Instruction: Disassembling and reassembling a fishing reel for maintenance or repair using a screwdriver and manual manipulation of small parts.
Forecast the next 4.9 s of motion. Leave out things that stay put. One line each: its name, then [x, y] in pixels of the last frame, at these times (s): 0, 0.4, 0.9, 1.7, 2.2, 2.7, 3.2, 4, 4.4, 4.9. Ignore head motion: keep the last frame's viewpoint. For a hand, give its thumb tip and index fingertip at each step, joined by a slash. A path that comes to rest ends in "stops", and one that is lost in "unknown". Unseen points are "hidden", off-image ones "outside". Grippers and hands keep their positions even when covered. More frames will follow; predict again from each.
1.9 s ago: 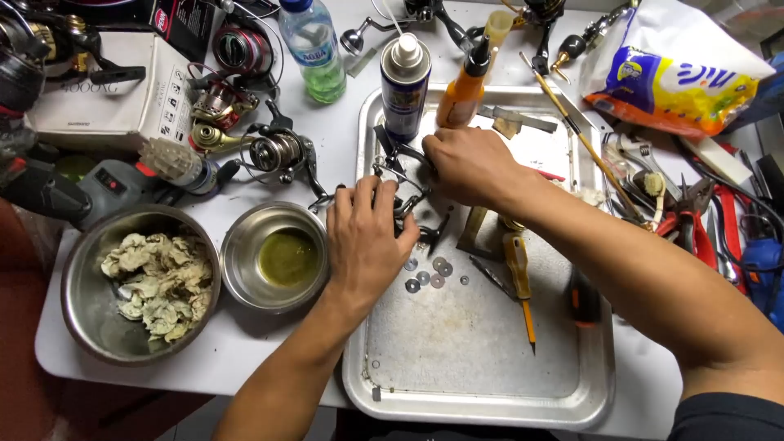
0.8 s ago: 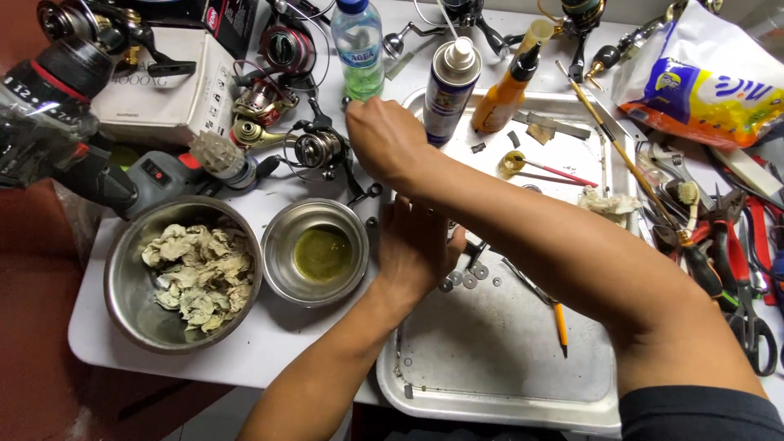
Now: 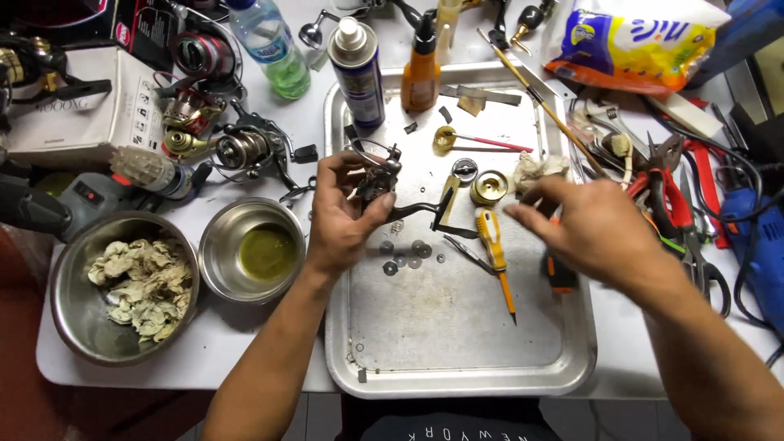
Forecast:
black spinning reel body with wire bail: [377, 181] [394, 187] [391, 194] [391, 219] [390, 213] [407, 211] [396, 199] [381, 209] stops
yellow and white screwdriver handle: [491, 240] [491, 240] [492, 234] [549, 207] [543, 209] [538, 201] [575, 195] [587, 225] [602, 209] [583, 217]
orange screwdriver shaft: [507, 294] [507, 294] [517, 296] [560, 276] [554, 278] [567, 267] [568, 268] [497, 238] [517, 245] [497, 213]
left hand: [394, 198]/[365, 159] [399, 207]/[364, 152] [380, 194]/[374, 162] [384, 232]/[400, 193] [390, 240]/[403, 187] [394, 236]/[415, 188] [381, 221]/[389, 170] [363, 215]/[390, 183] [366, 229]/[386, 180] [371, 226]/[390, 181]
right hand: [508, 216]/[519, 209] [494, 242]/[515, 241] [492, 258]/[513, 253] [559, 204]/[527, 205] [552, 209]/[524, 206] [551, 200]/[515, 210] [571, 196]/[540, 218] [565, 243]/[536, 221] [586, 220]/[564, 215] [583, 230]/[548, 210]

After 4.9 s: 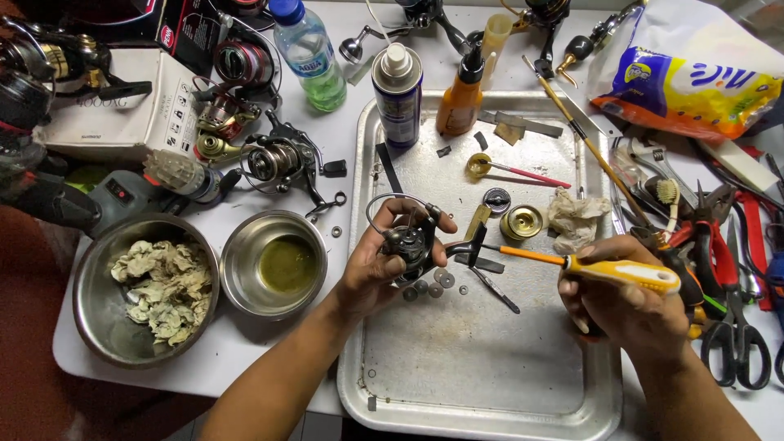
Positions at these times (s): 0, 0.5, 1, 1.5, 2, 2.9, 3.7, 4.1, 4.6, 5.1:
black spinning reel body with wire bail: [410, 245] [412, 244] [414, 238] [408, 261] [405, 273] [403, 276] [405, 257] [400, 258] [377, 242] [411, 265]
yellow and white screwdriver handle: [625, 273] [598, 274] [587, 274] [535, 319] [507, 324] [517, 335] [500, 299] [497, 302] [490, 297] [532, 273]
orange screwdriver shaft: [529, 255] [521, 240] [522, 240] [464, 289] [433, 289] [452, 302] [450, 269] [451, 274] [432, 269] [489, 262]
left hand: [400, 265]/[422, 215] [415, 268]/[426, 219] [418, 266]/[421, 213] [386, 243]/[428, 262] [392, 237]/[425, 268] [390, 252]/[422, 274] [447, 270]/[443, 258] [439, 268]/[436, 259] [417, 249]/[410, 245] [459, 285]/[450, 263]
right hand: [627, 291]/[587, 261] [609, 292]/[574, 255] [595, 294]/[570, 258] [516, 332]/[503, 295] [486, 337]/[472, 299] [510, 335]/[482, 309] [465, 282]/[451, 297] [463, 281]/[453, 291] [459, 304]/[457, 293] [488, 271]/[477, 259]

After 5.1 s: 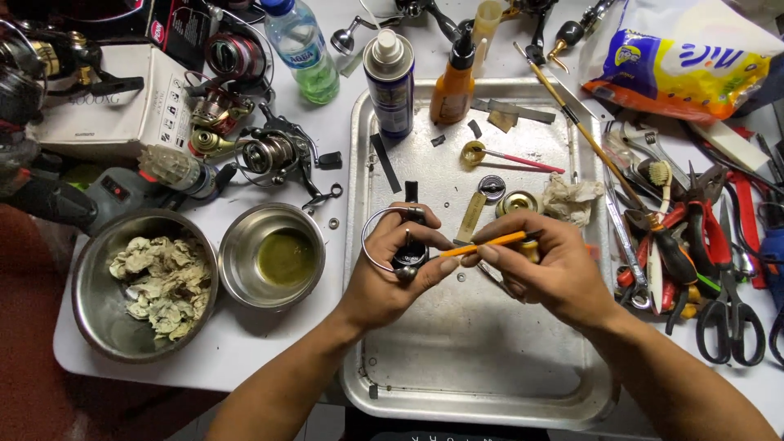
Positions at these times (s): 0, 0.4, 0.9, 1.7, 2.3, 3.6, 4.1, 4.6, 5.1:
black spinning reel body with wire bail: [407, 249] [395, 245] [388, 241] [404, 250] [408, 291] [403, 254] stops
yellow and white screwdriver handle: [527, 254] [532, 244] [550, 239] [543, 275] [499, 314] [516, 299] [502, 311] [505, 318] [505, 321]
orange screwdriver shaft: [484, 244] [481, 239] [471, 237] [477, 264] [456, 300] [453, 277] [437, 291] [440, 297] [440, 299]
left hand: [455, 267]/[445, 246] [435, 250]/[429, 251] [425, 245]/[421, 248] [443, 265]/[436, 263] [457, 310]/[454, 298] [336, 254]/[427, 247] [385, 241]/[416, 267] [393, 260]/[418, 265] [397, 264]/[419, 262]
right hand: [483, 253]/[472, 242] [494, 247]/[485, 215] [537, 257]/[516, 199] [514, 285]/[496, 270] [457, 318]/[465, 316] [484, 308]/[456, 262] [477, 325]/[448, 287] [480, 329]/[449, 291] [484, 336]/[460, 293]

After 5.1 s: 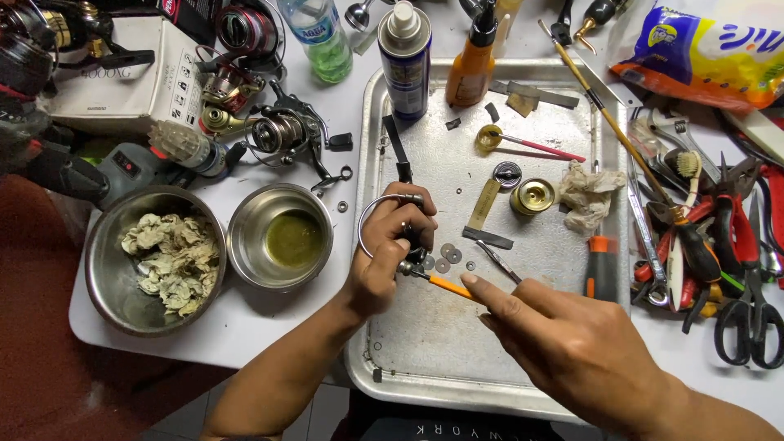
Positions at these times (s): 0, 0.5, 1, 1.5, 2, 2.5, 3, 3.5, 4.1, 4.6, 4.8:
yellow and white screwdriver handle: [514, 312] [513, 314] [503, 306] [508, 304] [504, 300] [520, 295] [521, 291] [531, 306] [521, 291] [537, 281] [561, 271]
orange screwdriver shaft: [448, 287] [445, 288] [440, 284] [444, 286] [441, 280] [445, 273] [451, 274] [455, 280] [449, 266] [465, 265] [471, 257]
left hand: [406, 249]/[428, 248] [404, 248]/[425, 251] [401, 249]/[419, 250] [403, 252]/[421, 253] [401, 247]/[419, 248] [406, 245]/[425, 250] [399, 241]/[418, 246] [399, 242]/[421, 247] [394, 232]/[417, 236] [402, 216]/[433, 236] [389, 220]/[437, 233]
right hand: [493, 327]/[469, 282] [497, 331]/[455, 288] [490, 324]/[457, 284] [493, 321]/[460, 285] [496, 303]/[457, 279] [502, 297]/[459, 269] [488, 297]/[482, 275] [500, 309]/[486, 260] [503, 290]/[487, 264] [558, 256]/[547, 218] [555, 261]/[556, 219]

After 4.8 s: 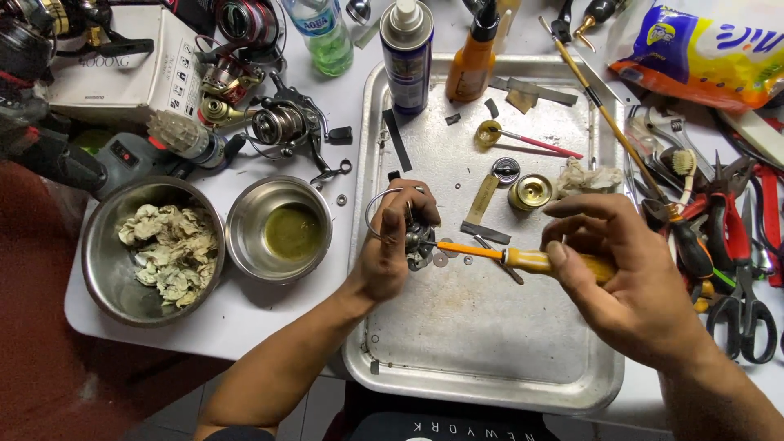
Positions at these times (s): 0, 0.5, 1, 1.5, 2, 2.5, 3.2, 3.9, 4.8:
black spinning reel body with wire bail: [416, 238] [413, 240] [410, 239] [407, 242] [417, 243] [415, 240] [410, 234] [401, 226] [405, 238]
yellow and white screwdriver handle: [557, 263] [565, 242] [568, 248] [562, 259] [570, 251] [562, 261] [547, 251] [543, 232] [545, 236]
orange screwdriver shaft: [469, 250] [464, 238] [463, 241] [459, 245] [466, 247] [459, 247] [453, 240] [447, 228] [453, 234]
left hand: [389, 210]/[436, 226] [374, 230]/[434, 226] [368, 227]/[429, 226] [371, 220]/[428, 227] [412, 221]/[430, 229] [407, 215]/[428, 229] [400, 207]/[422, 224] [377, 199]/[417, 215] [377, 222]/[420, 221]
right hand: [552, 254]/[553, 213] [585, 225]/[572, 201] [566, 269]/[585, 198] [552, 306]/[588, 189] [568, 276]/[588, 179] [571, 287]/[569, 188] [602, 247]/[544, 197] [544, 246]/[540, 170] [554, 237]/[546, 182]

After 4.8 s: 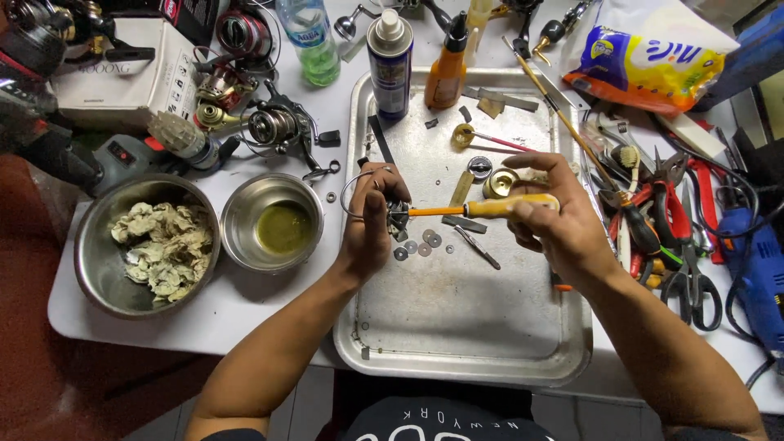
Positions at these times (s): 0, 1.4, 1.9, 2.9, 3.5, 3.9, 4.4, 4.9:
black spinning reel body with wire bail: [394, 212] [391, 212] [395, 203] [404, 199] stops
yellow and white screwdriver handle: [514, 207] [512, 209] [504, 211] [535, 186] [528, 191] [531, 196] [526, 202] [522, 196]
orange screwdriver shaft: [436, 211] [434, 210] [435, 207] [455, 196] [448, 200] stops
left hand: [370, 193]/[406, 201] [377, 186]/[399, 196] [379, 181]/[402, 195] [356, 200]/[417, 188] [375, 187]/[414, 185] [377, 193]/[410, 185] [384, 185]/[407, 180] [390, 187]/[406, 178]
right hand: [521, 204]/[513, 163] [523, 201]/[506, 164] [530, 182]/[488, 182] [541, 180]/[531, 154] [541, 198]/[535, 155] [539, 208]/[540, 159] [541, 196]/[522, 170] [551, 172]/[520, 165]

